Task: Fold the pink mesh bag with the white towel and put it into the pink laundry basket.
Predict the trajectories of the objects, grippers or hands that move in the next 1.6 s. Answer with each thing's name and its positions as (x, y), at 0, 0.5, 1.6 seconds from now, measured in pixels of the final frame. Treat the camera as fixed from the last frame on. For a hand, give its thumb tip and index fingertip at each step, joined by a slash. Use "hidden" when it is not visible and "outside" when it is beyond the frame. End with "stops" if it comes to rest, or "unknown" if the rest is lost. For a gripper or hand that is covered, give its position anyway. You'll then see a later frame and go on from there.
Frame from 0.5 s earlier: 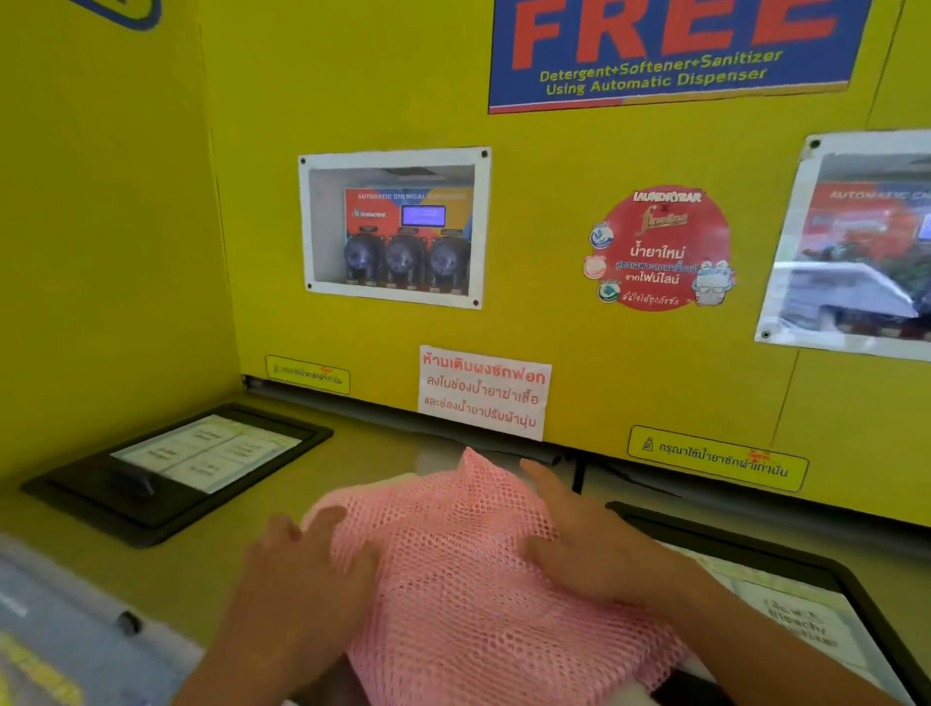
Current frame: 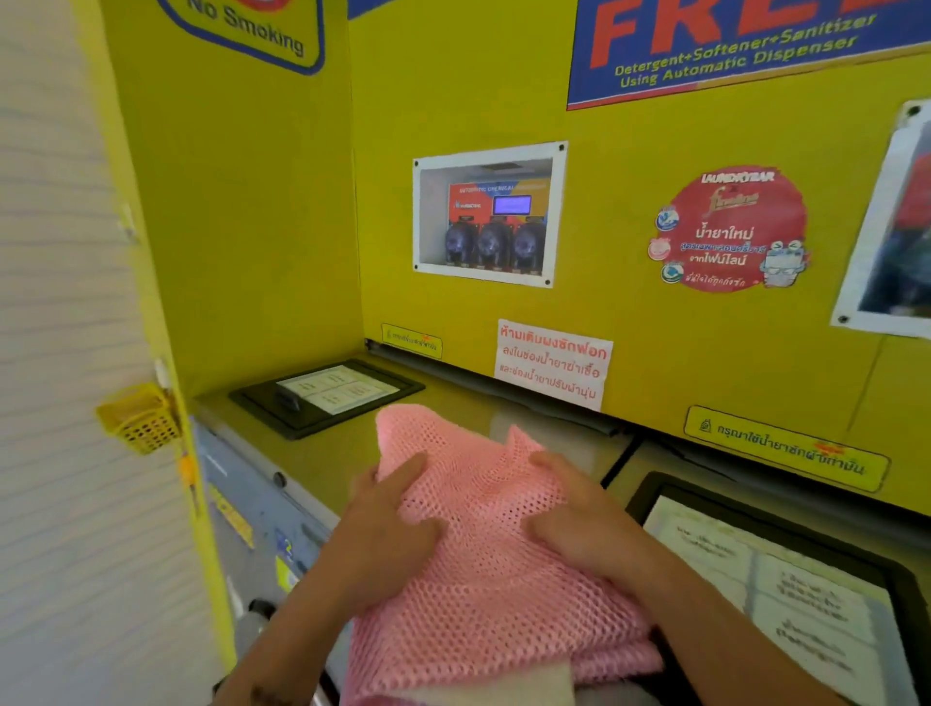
pink mesh bag with white towel: (487, 568) outside outside
left hand: (439, 513)/(424, 450) outside/(249, 628) outside
right hand: (535, 524)/(525, 456) (424, 697)/(395, 588) outside

